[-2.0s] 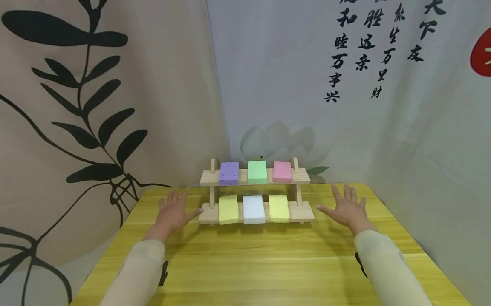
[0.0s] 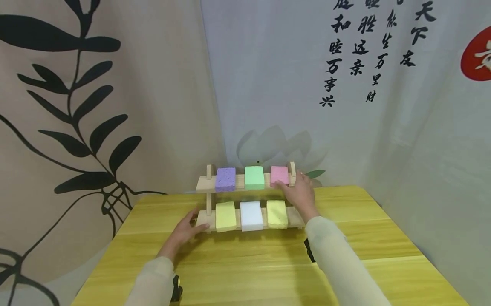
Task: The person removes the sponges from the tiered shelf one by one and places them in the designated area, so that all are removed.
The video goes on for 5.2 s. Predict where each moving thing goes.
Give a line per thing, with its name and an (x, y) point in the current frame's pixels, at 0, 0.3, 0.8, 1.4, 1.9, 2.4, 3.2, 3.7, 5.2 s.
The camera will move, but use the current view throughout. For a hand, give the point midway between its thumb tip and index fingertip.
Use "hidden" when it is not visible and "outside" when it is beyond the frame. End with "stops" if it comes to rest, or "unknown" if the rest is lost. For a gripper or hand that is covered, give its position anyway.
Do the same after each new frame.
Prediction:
pink sponge: (279, 176) (279, 176) (280, 176) (280, 176) (283, 173) (303, 164) (331, 183) (331, 197) (325, 213)
right hand: (283, 175) (280, 177) (276, 179) (275, 181) (279, 179) (300, 170) (328, 189) (329, 202) (322, 220)

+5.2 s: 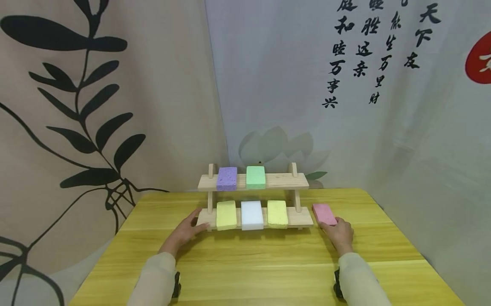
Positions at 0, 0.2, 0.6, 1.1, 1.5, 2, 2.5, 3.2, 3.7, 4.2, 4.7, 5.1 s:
right hand: (323, 221) (323, 222) (324, 221) (327, 211) (326, 195) (308, 177) (281, 171) (255, 178) (251, 180) stops

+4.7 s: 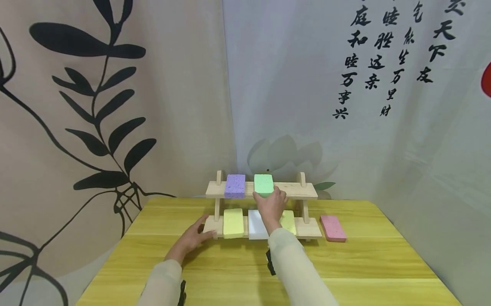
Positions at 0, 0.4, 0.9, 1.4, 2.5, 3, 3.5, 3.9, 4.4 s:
green sponge: (264, 184) (265, 185) (273, 180) (291, 170) (354, 177) (361, 203) (360, 219) (360, 224) (358, 228)
right hand: (259, 189) (261, 190) (269, 184) (287, 175) (348, 182) (355, 207) (355, 223) (356, 228) (355, 231)

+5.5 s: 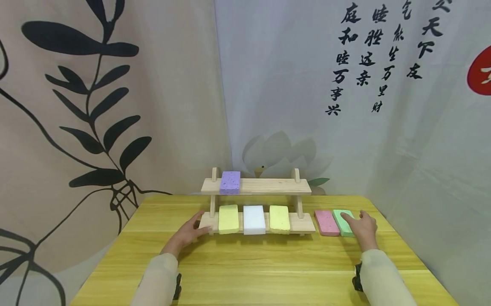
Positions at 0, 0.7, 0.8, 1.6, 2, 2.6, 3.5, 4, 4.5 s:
right hand: (347, 211) (331, 195) (327, 191) (287, 180) (267, 180) (240, 183) (225, 186) (226, 187) (233, 186)

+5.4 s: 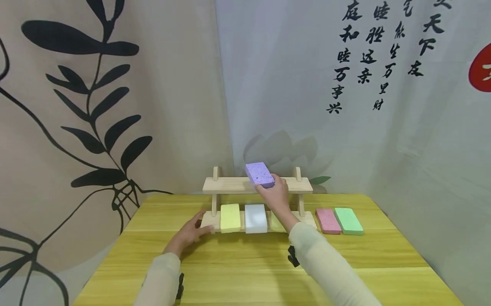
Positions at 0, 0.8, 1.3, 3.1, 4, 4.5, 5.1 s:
purple sponge: (260, 175) (321, 172) (348, 181) (374, 219) (372, 223) stops
right hand: (259, 179) (321, 178) (347, 185) (375, 222) (376, 218) (363, 208) (337, 203)

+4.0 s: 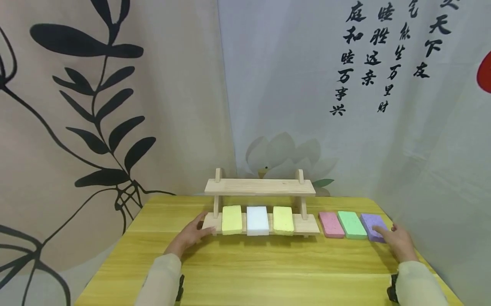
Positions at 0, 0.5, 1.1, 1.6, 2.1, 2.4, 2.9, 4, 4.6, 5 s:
yellow sponge: (283, 220) (283, 220) (283, 220) (283, 220) (283, 220) (283, 220) (283, 220) (284, 220) (291, 217) (299, 217)
right hand: (381, 223) (367, 211) (340, 206) (317, 208) (294, 215) (285, 220) (279, 223) (280, 226) (288, 223) (297, 223)

